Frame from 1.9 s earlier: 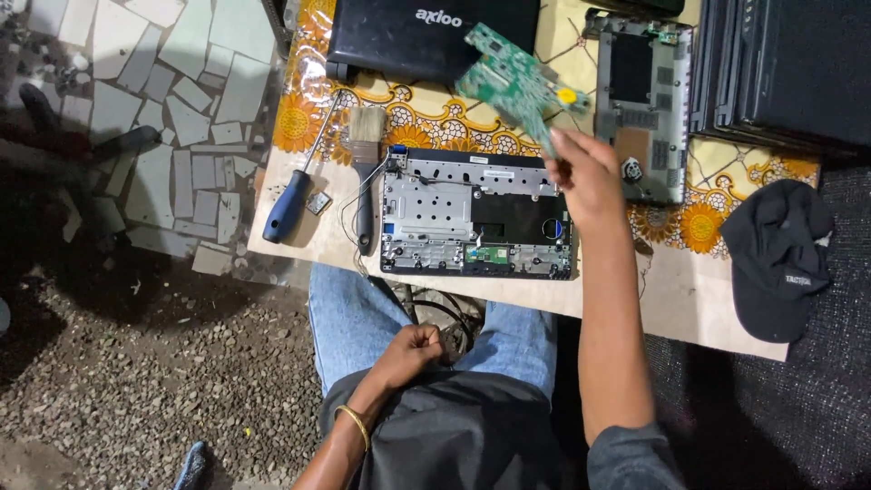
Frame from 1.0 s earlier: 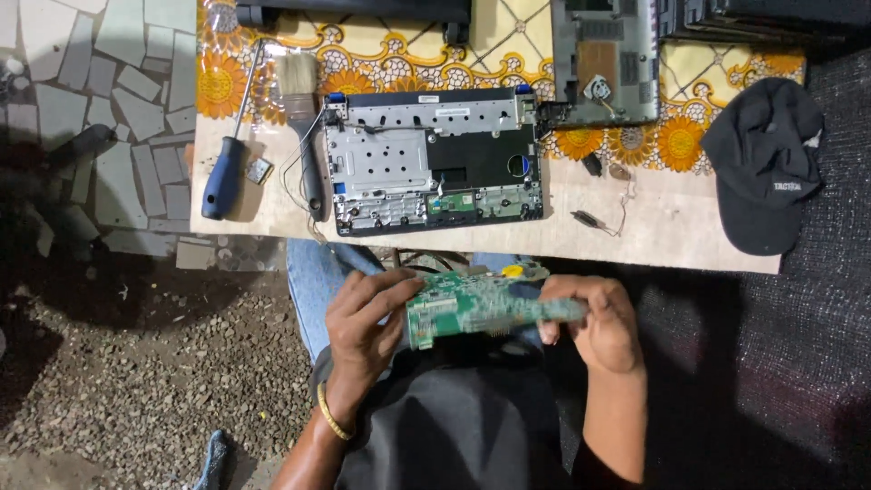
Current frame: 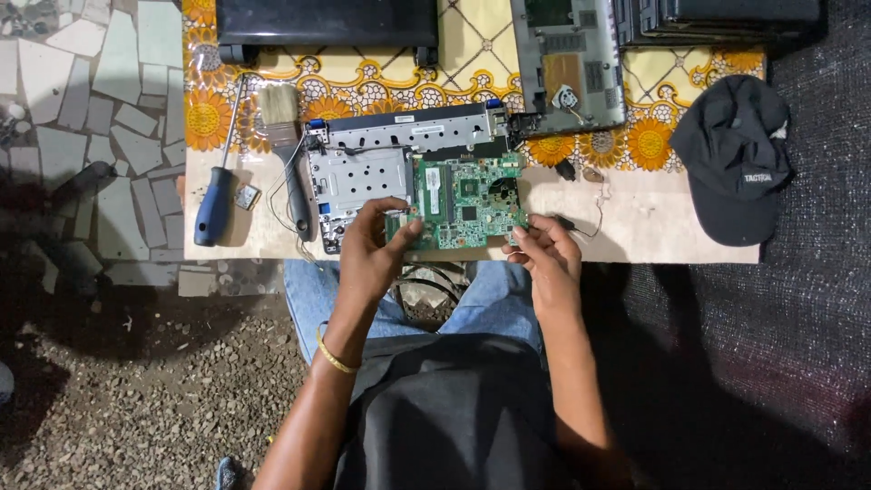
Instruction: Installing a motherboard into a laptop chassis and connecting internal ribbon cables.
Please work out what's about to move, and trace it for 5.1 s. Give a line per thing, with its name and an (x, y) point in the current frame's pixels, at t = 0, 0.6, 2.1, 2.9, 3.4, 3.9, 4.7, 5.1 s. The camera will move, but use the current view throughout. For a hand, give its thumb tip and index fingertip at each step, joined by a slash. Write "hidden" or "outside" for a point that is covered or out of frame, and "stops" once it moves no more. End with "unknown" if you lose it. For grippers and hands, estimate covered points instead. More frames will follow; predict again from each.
green laptop motherboard: (467, 203) (462, 189) (460, 185) (457, 189) (456, 186) (454, 177) stops
left hand: (420, 228)/(408, 209) (426, 247)/(407, 206) (423, 278)/(390, 234) (438, 287)/(404, 229) (452, 278)/(431, 217) (476, 225)/(473, 189) (481, 211)/(465, 200) (471, 215)/(460, 212)
right hand: (515, 231)/(522, 220) (523, 217)/(520, 206) (515, 219)/(524, 196) (507, 218)/(520, 194) (511, 218)/(516, 201) stops

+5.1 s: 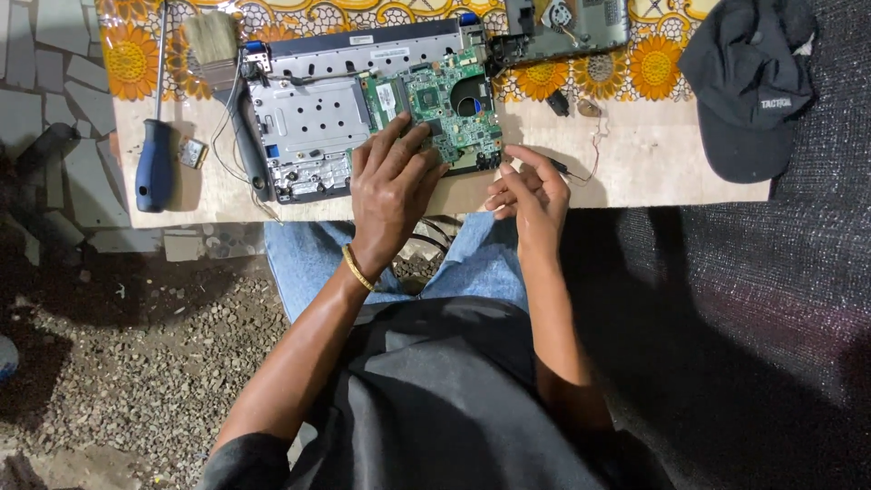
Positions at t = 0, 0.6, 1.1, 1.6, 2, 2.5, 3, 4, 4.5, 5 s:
left hand: (449, 163)/(436, 160) (441, 172)/(437, 177) (440, 168)/(436, 159) (441, 169)/(437, 158) (457, 152)/(455, 131) (487, 151)/(472, 98) (476, 147)/(456, 97) (499, 297)/(486, 346) unknown
right hand: (504, 166)/(506, 148) (505, 164)/(504, 157) (494, 159)/(502, 153) (504, 159)/(498, 144) (498, 157)/(497, 143) (491, 82)/(505, 64) (481, 87)/(505, 77) (504, 89)/(508, 83) stops

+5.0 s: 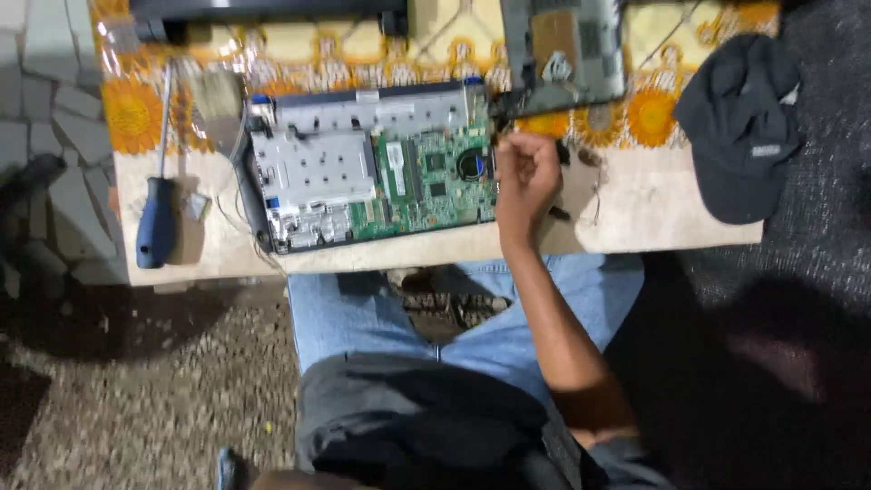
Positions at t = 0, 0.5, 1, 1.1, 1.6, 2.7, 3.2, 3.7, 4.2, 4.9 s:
thin black display cable: (324, 132) (324, 132) (324, 132) (324, 132) (324, 132) (324, 132) (324, 132) (324, 132) (367, 133) (368, 137)
left hand: (589, 445)/(558, 488) (384, 346)/(369, 371) (372, 309)/(370, 326) (374, 308)/(373, 325) (373, 307)/(372, 323) (373, 306)/(370, 325) (373, 304)/(370, 325) (383, 309)/(381, 328) (362, 110)/(357, 119) (347, 136)/(358, 131)

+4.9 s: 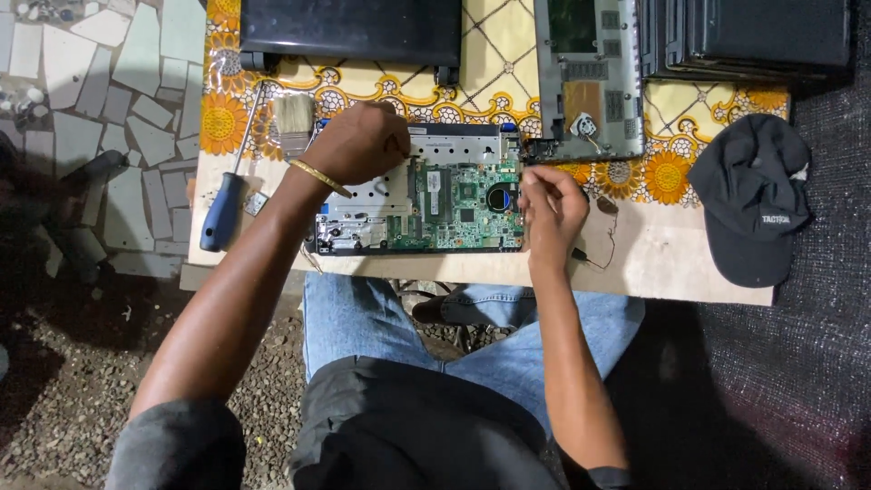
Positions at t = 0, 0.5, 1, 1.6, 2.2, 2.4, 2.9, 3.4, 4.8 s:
left hand: (395, 154)/(405, 151) (398, 154)/(403, 149) (410, 158)/(408, 150) (399, 154)/(396, 151) (393, 145)/(386, 153) (391, 144)/(385, 150) (383, 145)/(384, 151) (408, 152)/(410, 150) (382, 147)/(381, 150)
right hand: (523, 173)/(524, 170) (435, 153)/(427, 136) (425, 147)/(429, 148) (429, 154)/(427, 147) (425, 154)/(426, 148) (424, 152)/(427, 150) (424, 153)/(426, 149) (426, 151)/(424, 146) (418, 152)/(426, 154)

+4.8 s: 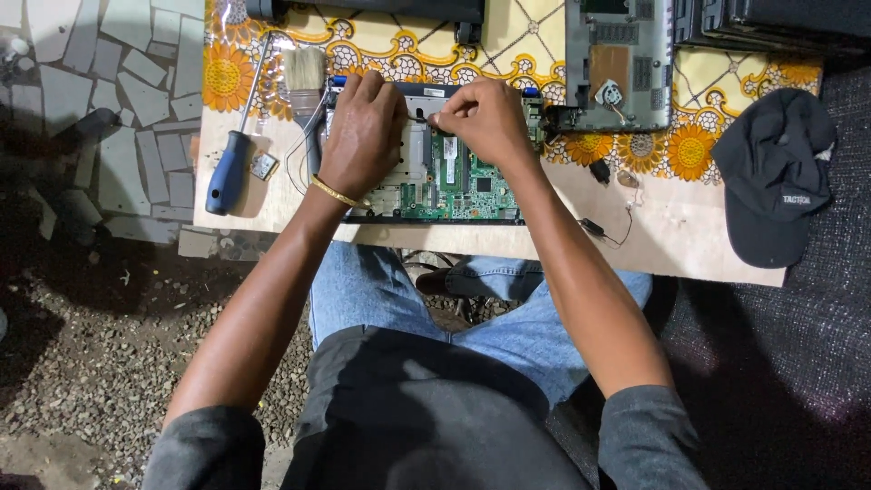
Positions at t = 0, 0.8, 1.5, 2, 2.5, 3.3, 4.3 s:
thin black display cable: (418, 118) (433, 118) (433, 120) (430, 122) (416, 121) (392, 120) (385, 118)
left hand: (398, 109)/(397, 112) (424, 118)/(432, 111) (426, 119)/(431, 115) (438, 131)/(431, 120) (444, 127)/(433, 119) (477, 342)/(465, 339) (369, 112)/(359, 119)
right hand: (434, 116)/(444, 119) (442, 118)/(444, 113) (443, 127)/(445, 118) (440, 123)/(442, 116) (442, 124)/(443, 112) (646, 238)/(644, 238) (599, 304)/(596, 307)

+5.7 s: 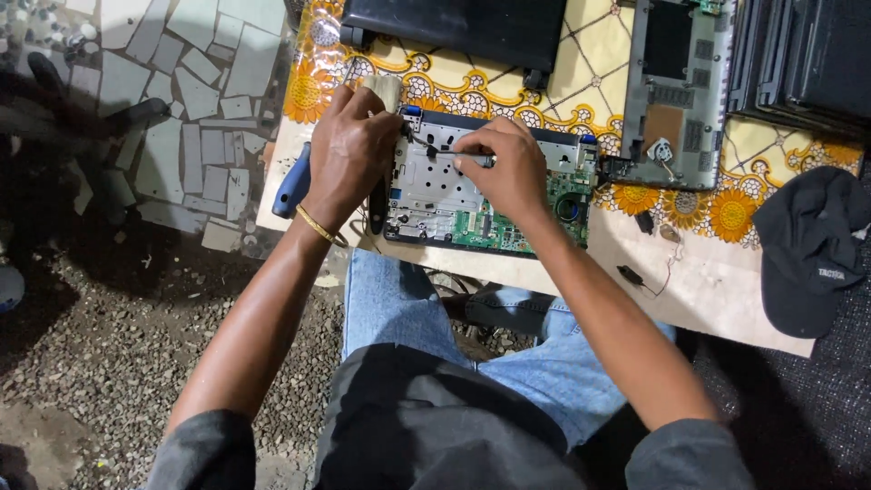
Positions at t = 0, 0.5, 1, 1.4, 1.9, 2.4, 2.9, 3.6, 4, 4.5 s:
thin black display cable: (442, 151) (443, 147) (442, 146) (442, 146) (442, 143) (445, 148) (444, 146) (446, 146) (443, 144) (414, 142)
left hand: (402, 122)/(397, 119) (402, 123)/(398, 120) (408, 131)/(398, 123) (434, 140)/(395, 114) (429, 138)/(395, 112) (438, 141)/(428, 147) (436, 136)/(424, 147) (429, 158)/(435, 149) (383, 135)/(388, 119) (398, 131)/(396, 118)
right hand: (458, 159)/(459, 147) (460, 142)/(466, 147) (456, 144)/(459, 146) (457, 147)/(458, 147) (458, 145)/(459, 146) (463, 146)/(458, 145) (466, 144)/(460, 142) (456, 144)/(457, 139) (453, 138)/(450, 132) (424, 138)/(421, 138)

